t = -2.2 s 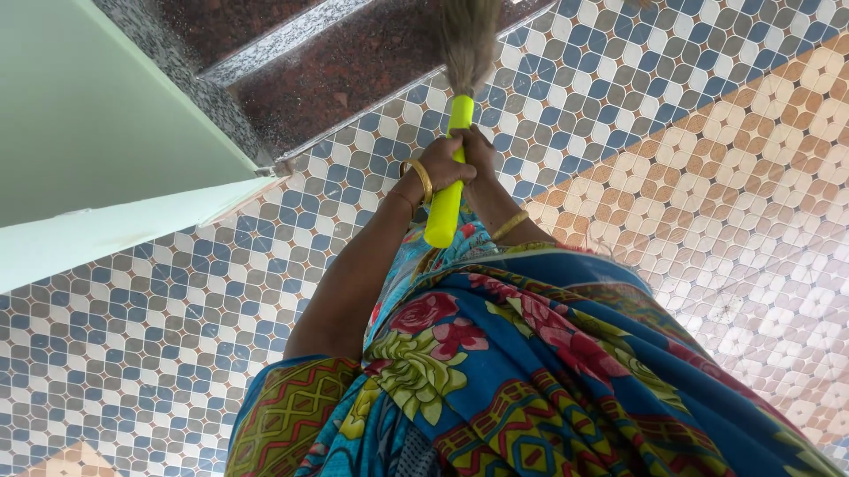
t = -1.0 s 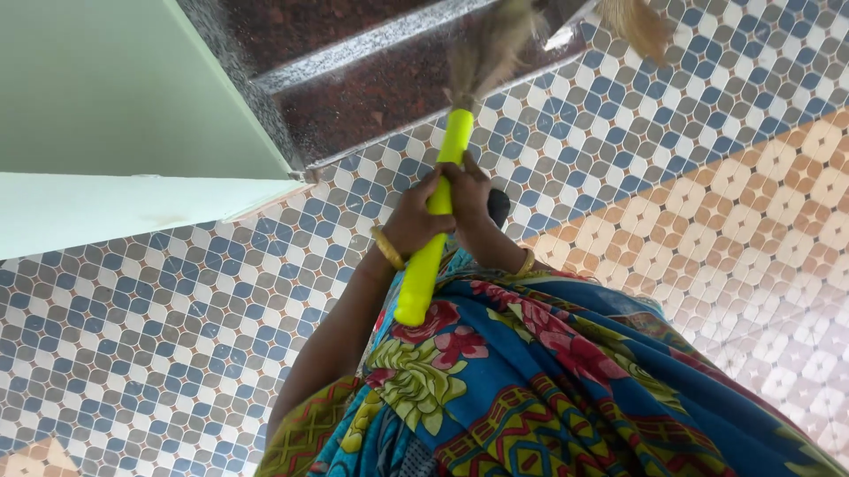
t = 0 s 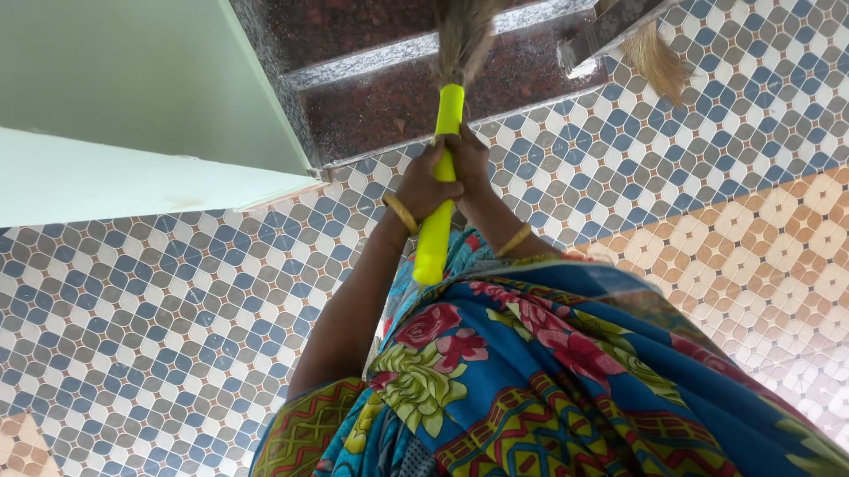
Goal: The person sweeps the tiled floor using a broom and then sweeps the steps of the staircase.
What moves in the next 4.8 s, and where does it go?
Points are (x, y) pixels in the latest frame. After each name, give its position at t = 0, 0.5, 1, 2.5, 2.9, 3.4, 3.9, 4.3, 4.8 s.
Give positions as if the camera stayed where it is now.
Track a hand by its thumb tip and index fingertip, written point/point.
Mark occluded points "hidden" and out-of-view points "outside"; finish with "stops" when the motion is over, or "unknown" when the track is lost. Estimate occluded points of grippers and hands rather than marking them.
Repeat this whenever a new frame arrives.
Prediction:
grass broom with neon yellow handle: (450, 111) (453, 77) (523, 36) outside outside outside outside outside outside
left hand: (460, 188)/(442, 137) (477, 150)/(452, 103) (510, 114)/(503, 63) outside outside outside outside outside outside
right hand: (443, 133)/(444, 119) (454, 106)/(456, 96) (505, 61)/(504, 54) outside outside outside outside outside outside

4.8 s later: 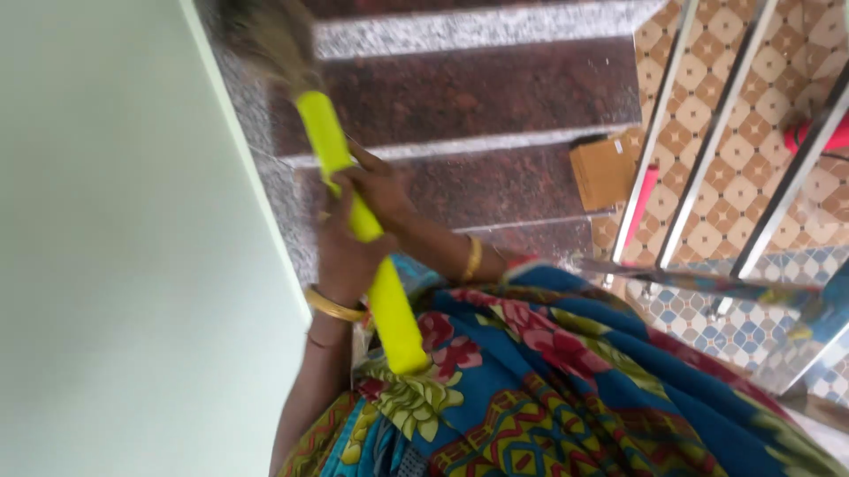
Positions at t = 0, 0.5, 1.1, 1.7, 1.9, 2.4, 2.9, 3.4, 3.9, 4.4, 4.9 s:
grass broom with neon yellow handle: (328, 140) (478, 65) (370, 32) outside outside outside outside outside hidden outside hidden
left hand: (392, 240)/(344, 176) (463, 193)/(458, 108) (425, 220)/(372, 112) outside outside outside outside outside unknown
right hand: (342, 176)/(339, 162) (466, 116)/(469, 100) (373, 100)/(377, 63) outside outside outside outside outside outside outside unknown

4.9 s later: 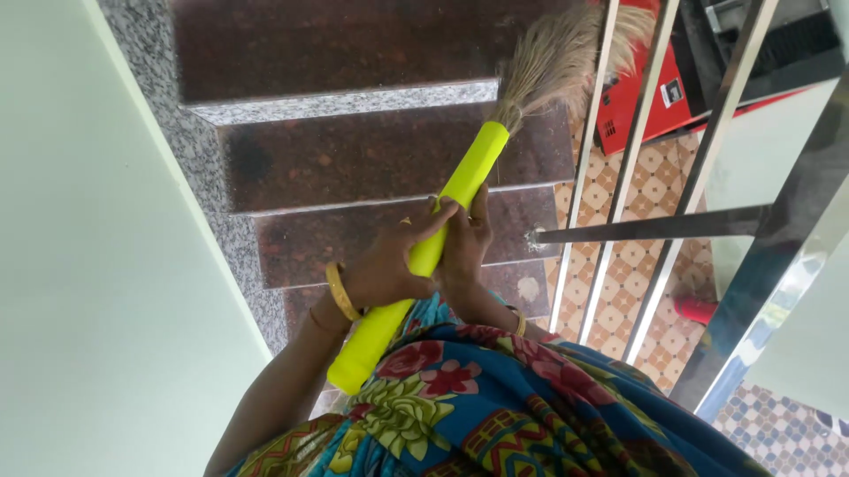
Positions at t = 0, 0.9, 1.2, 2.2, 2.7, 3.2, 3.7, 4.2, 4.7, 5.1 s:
grass broom with neon yellow handle: (478, 162) (293, 26) (383, 9) outside outside outside outside outside outside outside
left hand: (432, 286)/(453, 201) (324, 145)/(303, 52) (382, 119)/(391, 36) outside outside outside outside (271, 29)/outside outside (385, 30)/outside
right hand: (450, 202)/(469, 174) (315, 73)/(320, 56) (388, 39)/(390, 23) outside outside outside outside outside outside (359, 7)/outside

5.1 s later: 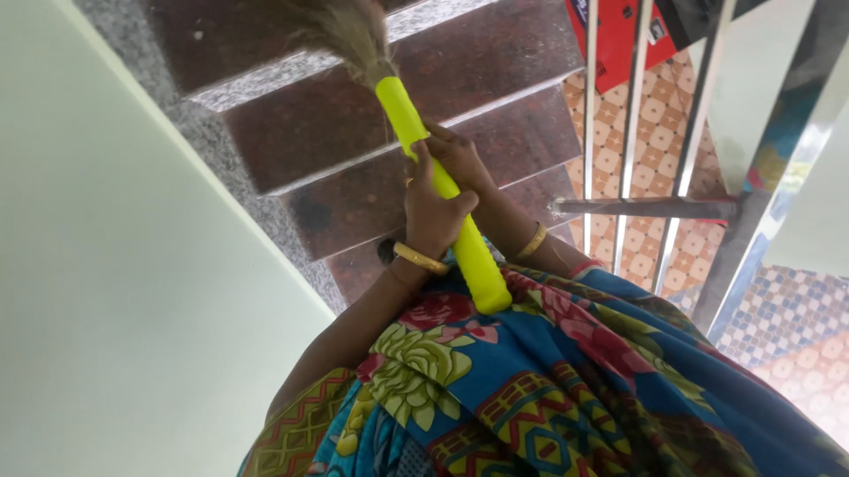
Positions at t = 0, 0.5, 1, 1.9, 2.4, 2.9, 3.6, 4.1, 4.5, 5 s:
grass broom with neon yellow handle: (402, 114) (522, 65) (444, 75) (478, 100) (342, 141) (342, 151) (518, 115) (487, 130) (525, 164) (519, 194)
left hand: (469, 196)/(415, 141) (522, 161)/(522, 77) (458, 193)/(440, 104) (472, 201)/(469, 115) (410, 219)/(355, 177) (436, 214)/(366, 176) (512, 218)/(510, 140) (483, 236)/(484, 165) (504, 274)/(513, 199) (526, 278)/(526, 219)
right hand: (421, 145)/(414, 131) (513, 99)/(511, 88) (447, 110)/(451, 89) (476, 124)/(483, 105) (362, 171)/(361, 148) (369, 182)/(359, 165) (505, 144)/(519, 124) (466, 162)/(481, 146) (500, 195)/(517, 177) (507, 220)/(518, 205)

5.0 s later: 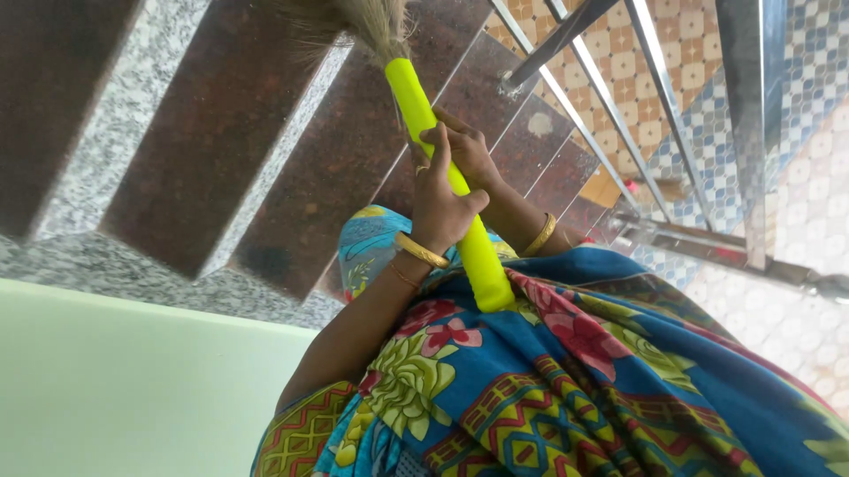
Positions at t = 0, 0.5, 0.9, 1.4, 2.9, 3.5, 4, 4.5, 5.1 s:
grass broom with neon yellow handle: (413, 103) (405, 169) (314, 330) (386, 206) (443, 163) (503, 178) (494, 201) (539, 219) (443, 287)
left hand: (482, 198)/(435, 128) (485, 270)/(423, 202) (427, 369)/(344, 355) (486, 253)/(412, 222) (527, 240)/(476, 188) (555, 280)/(526, 220) (578, 270)/(543, 226) (635, 266)/(593, 236) (525, 290)/(470, 299)
right hand: (428, 143)/(429, 117) (418, 197)/(405, 158) (335, 337)/(319, 311) (407, 214)/(402, 206) (444, 194)/(439, 171) (495, 214)/(492, 178) (508, 229)/(498, 200) (560, 240)/(535, 208) (458, 285)/(442, 278)

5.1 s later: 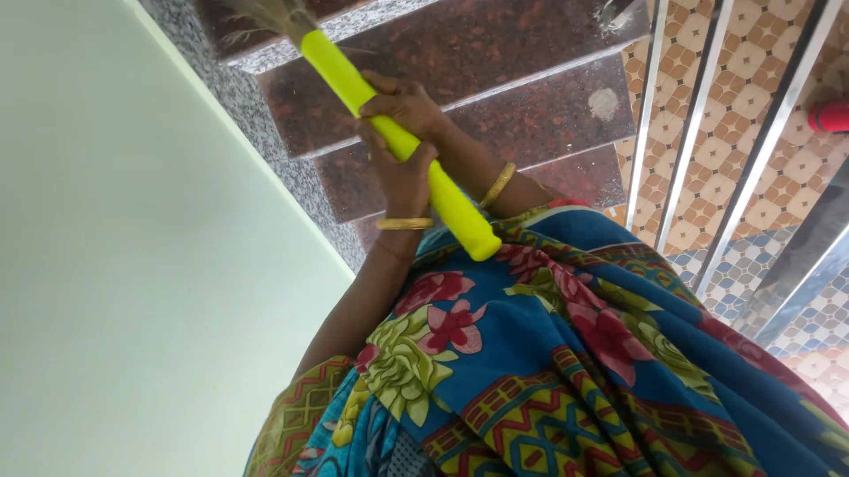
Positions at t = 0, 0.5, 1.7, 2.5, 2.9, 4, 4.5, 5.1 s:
grass broom with neon yellow handle: (342, 76) (511, 74) (337, 126) (583, 63) (537, 102) (548, 147) (557, 159) (406, 212)
left hand: (432, 147)/(363, 118) (555, 174)/(510, 112) (390, 206)/(354, 159) (567, 164)/(562, 85) (536, 190)/(530, 131) (573, 179)/(561, 160) (562, 207)/(559, 174) (397, 289)/(395, 245)
right hand: (367, 107)/(358, 90) (523, 111)/(528, 88) (352, 154)/(350, 135) (569, 89)/(572, 76) (526, 124)/(540, 106) (543, 160)/(544, 147) (549, 170)/(558, 153) (391, 231)/(414, 206)

